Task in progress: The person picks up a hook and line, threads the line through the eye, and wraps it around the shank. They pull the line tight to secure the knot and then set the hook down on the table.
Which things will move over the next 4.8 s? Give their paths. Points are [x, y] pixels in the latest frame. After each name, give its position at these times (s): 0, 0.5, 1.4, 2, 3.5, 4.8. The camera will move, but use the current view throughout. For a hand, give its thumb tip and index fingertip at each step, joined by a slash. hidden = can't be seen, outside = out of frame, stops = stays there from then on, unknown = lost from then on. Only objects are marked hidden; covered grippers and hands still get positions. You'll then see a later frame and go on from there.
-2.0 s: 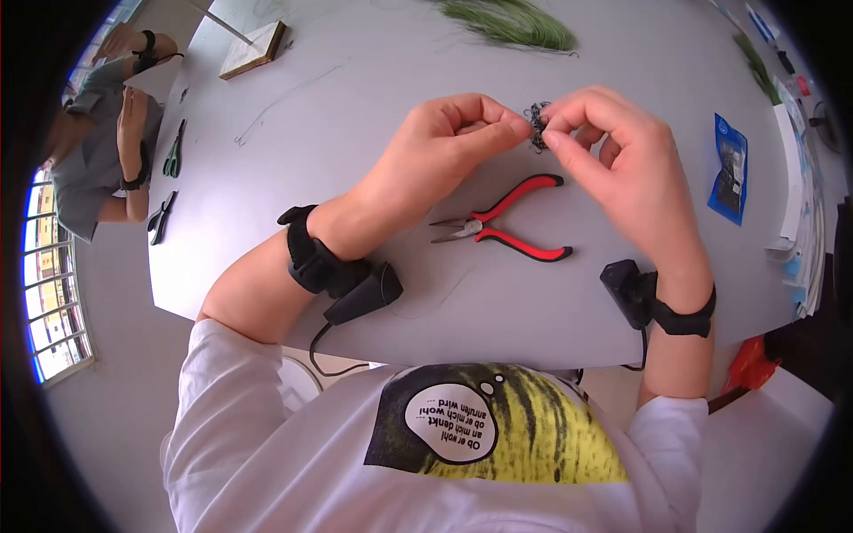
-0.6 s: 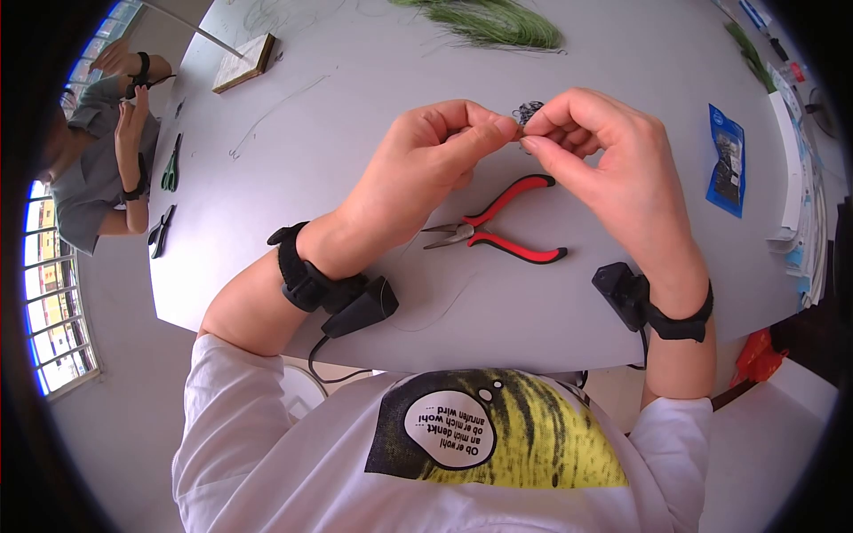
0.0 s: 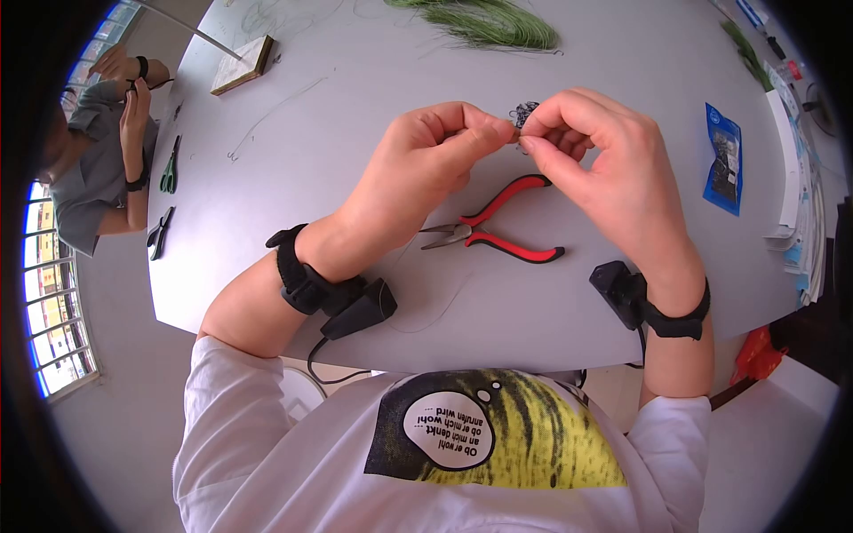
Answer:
small black fishing hook: [517, 135] [520, 136] [508, 109] [497, 88] [540, 161] [539, 153]
thin green fishing line strand: hidden hidden hidden [466, 150] hidden [547, 142]
left hand: [501, 124]/[502, 140] [503, 131]/[504, 142] [493, 103]/[496, 118] [472, 76]/[479, 87] [523, 159]/[520, 161] [523, 149]/[524, 146]
right hand: [541, 140]/[549, 138] [543, 140]/[552, 135] [509, 169]/[507, 118] [663, 83]/[628, 131] [565, 150]/[536, 76] [567, 145]/[576, 148]

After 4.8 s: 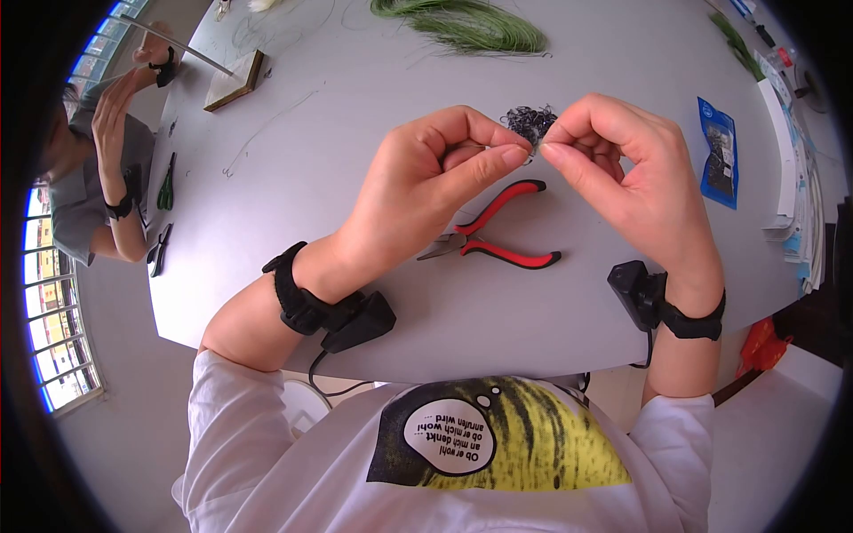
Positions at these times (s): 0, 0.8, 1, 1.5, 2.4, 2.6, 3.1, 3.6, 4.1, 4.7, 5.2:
small black fishing hook: [530, 157] [520, 167] [517, 161] [514, 157] [522, 155] [519, 151] [535, 62] [533, 110] [543, 121] [543, 129] [545, 141]
thin green fishing line strand: [537, 147] hidden hidden hidden [525, 150] [512, 157] [472, 181] [473, 189] [483, 195] stops
left hand: [513, 154]/[515, 151] [510, 149]/[507, 157] [510, 143]/[508, 153] [507, 137]/[504, 152] [512, 149]/[504, 158] [509, 139]/[504, 152] [509, 55]/[511, 85] [511, 101]/[511, 117] [523, 111]/[519, 129] [533, 121]/[520, 138] [533, 134]/[522, 138]
right hand: [558, 148]/[567, 151] [544, 173]/[553, 135] [539, 168]/[554, 136] [537, 161]/[557, 144] [547, 157]/[559, 150] [552, 146]/[563, 140] [508, 253]/[507, 230] [594, 126]/[590, 107] [573, 126]/[580, 122] [566, 135]/[583, 137] [573, 143]/[574, 140]

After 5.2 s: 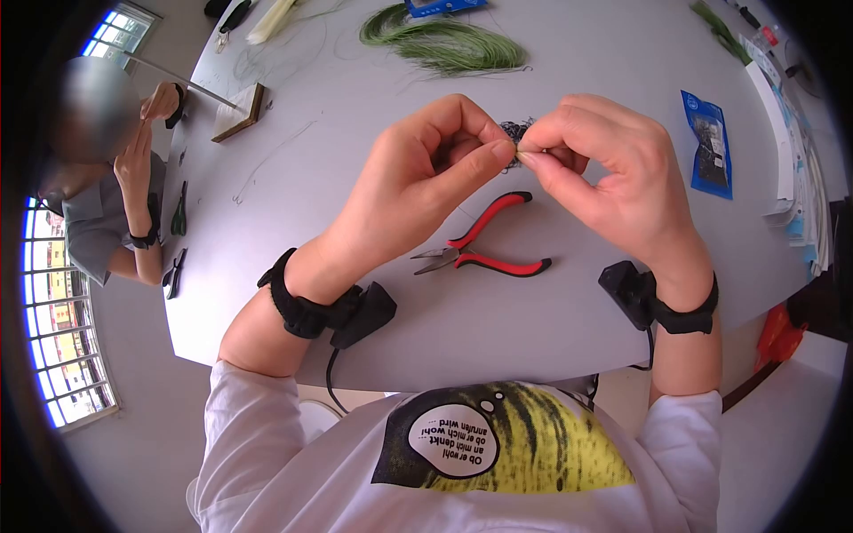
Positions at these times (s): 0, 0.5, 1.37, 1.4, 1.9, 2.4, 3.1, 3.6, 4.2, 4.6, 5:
small black fishing hook: [517, 153] [514, 142] [484, 111] [484, 110] [505, 134] [493, 125] [486, 118] [499, 132] stops
thin green fishing line strand: [461, 214] [461, 214] [481, 130] [481, 131] [507, 128] [490, 135] [483, 129] [500, 129] hidden hidden hidden
left hand: [504, 149]/[496, 153] [495, 140]/[491, 144] [462, 108]/[450, 112] [462, 108]/[450, 112] [481, 143]/[470, 135] [484, 128]/[471, 126] [467, 117]/[453, 118] [479, 139]/[466, 134] [476, 130]/[460, 128] [472, 125]/[462, 130] [474, 133]/[463, 129]
right hand: [543, 152]/[541, 150] [540, 148]/[541, 140] [497, 158]/[509, 163] [498, 158]/[513, 163] [534, 131]/[552, 133] [503, 135]/[503, 144] [508, 147]/[516, 147] [525, 135]/[533, 136] [517, 152]/[535, 156] stops

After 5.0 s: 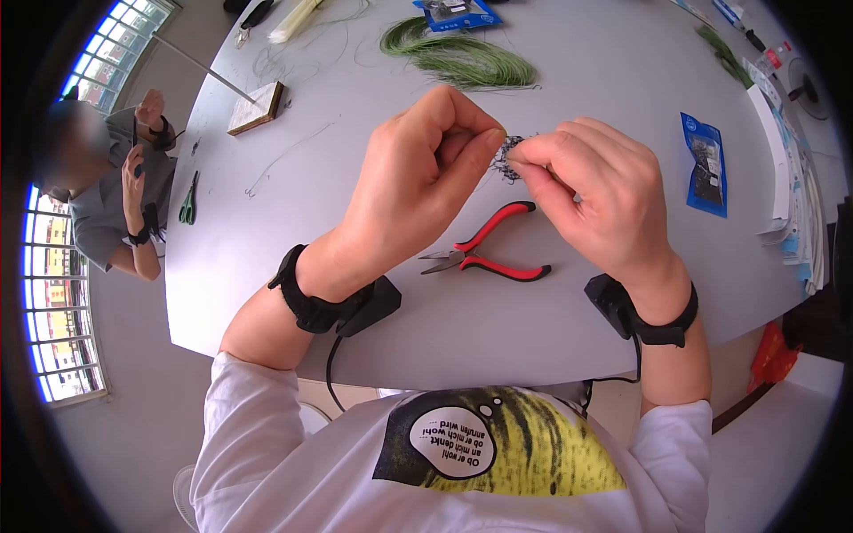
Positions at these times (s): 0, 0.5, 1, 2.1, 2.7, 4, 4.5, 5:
small black fishing hook: [509, 139] [512, 142] [522, 148] [513, 135] [517, 140] [524, 144] [528, 159] [514, 136]
thin green fishing line strand: hidden hidden [520, 142] [503, 146] hidden [524, 139] stops
left hand: [489, 143]/[478, 139] [492, 147]/[482, 147] [503, 163]/[491, 160] [495, 142]/[482, 137] [494, 146]/[483, 143] [499, 155]/[490, 153] [506, 162]/[494, 160] [488, 144]/[480, 143]
right hand: [528, 161]/[540, 160] [530, 162]/[543, 160] [541, 148]/[552, 143] [507, 166]/[517, 173] [538, 154]/[551, 154] [547, 144]/[557, 147] [524, 136]/[520, 138] [503, 178]/[517, 185]

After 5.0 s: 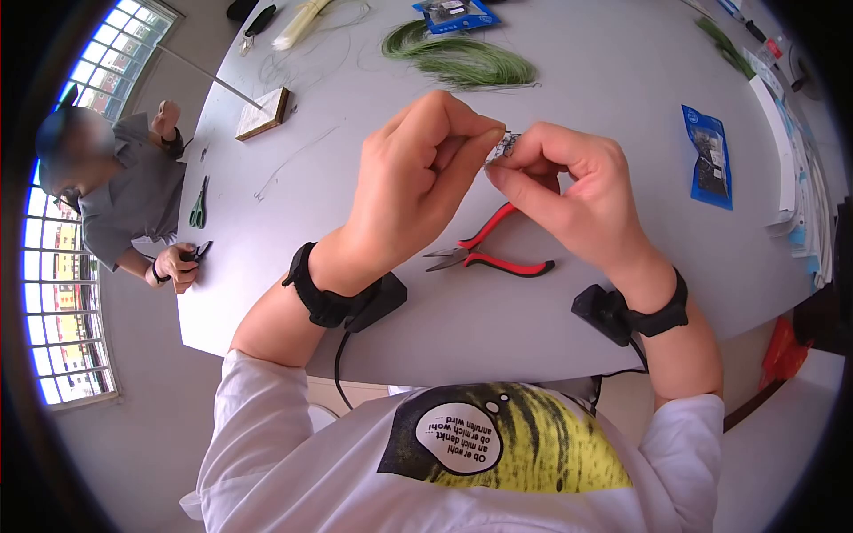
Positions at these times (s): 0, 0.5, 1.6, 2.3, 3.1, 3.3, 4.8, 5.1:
small black fishing hook: [509, 132] [523, 142] [511, 133] [530, 162] [502, 132] [496, 133] [481, 113] [490, 121]
thin green fishing line strand: [520, 134] [521, 135] [496, 153] [493, 149] [489, 144] [489, 145] [485, 131] [485, 133]
left hand: [484, 141]/[476, 140] [498, 157]/[489, 154] [485, 141]/[475, 138] [509, 168]/[493, 165] [486, 129]/[480, 129] [480, 120]/[480, 125] [459, 98]/[466, 110] [467, 108]/[471, 119]
right hand: [500, 173]/[514, 180] [542, 143]/[547, 138] [518, 184]/[523, 184] [518, 129]/[518, 130] [493, 167]/[509, 177] [498, 164]/[509, 173] [500, 140]/[502, 146] [504, 156]/[511, 156]

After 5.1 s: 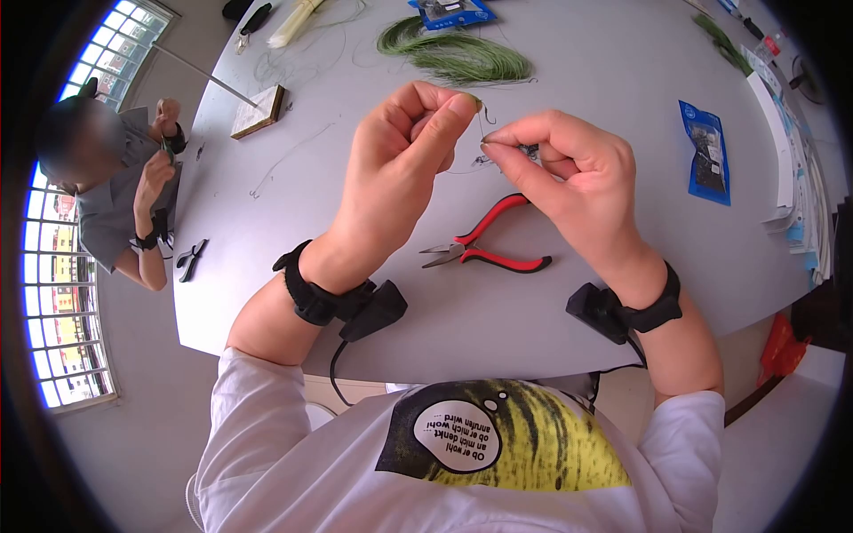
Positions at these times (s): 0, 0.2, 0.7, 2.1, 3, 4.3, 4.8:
small black fishing hook: [486, 115] [493, 118] [510, 131] [483, 109] hidden [447, 86] [466, 96]
thin green fishing line strand: [481, 127] [485, 126] [506, 127] [456, 154] [428, 163] [421, 181] [428, 182]
red-handled needle-nose pliers: [481, 243] [481, 243] [481, 243] [481, 243] [481, 243] [515, 179] [538, 117]
left hand: [462, 102]/[467, 113] [467, 109]/[472, 119] [495, 146]/[482, 145] [464, 104]/[455, 104] [393, 67]/[408, 70] [425, 74]/[431, 89] [443, 86]/[448, 101]
right hand: [501, 150]/[507, 150] [506, 147]/[511, 143] [528, 132]/[532, 129] [486, 152]/[482, 160] [454, 236]/[442, 195] [543, 209]/[546, 166] [561, 157]/[581, 112]

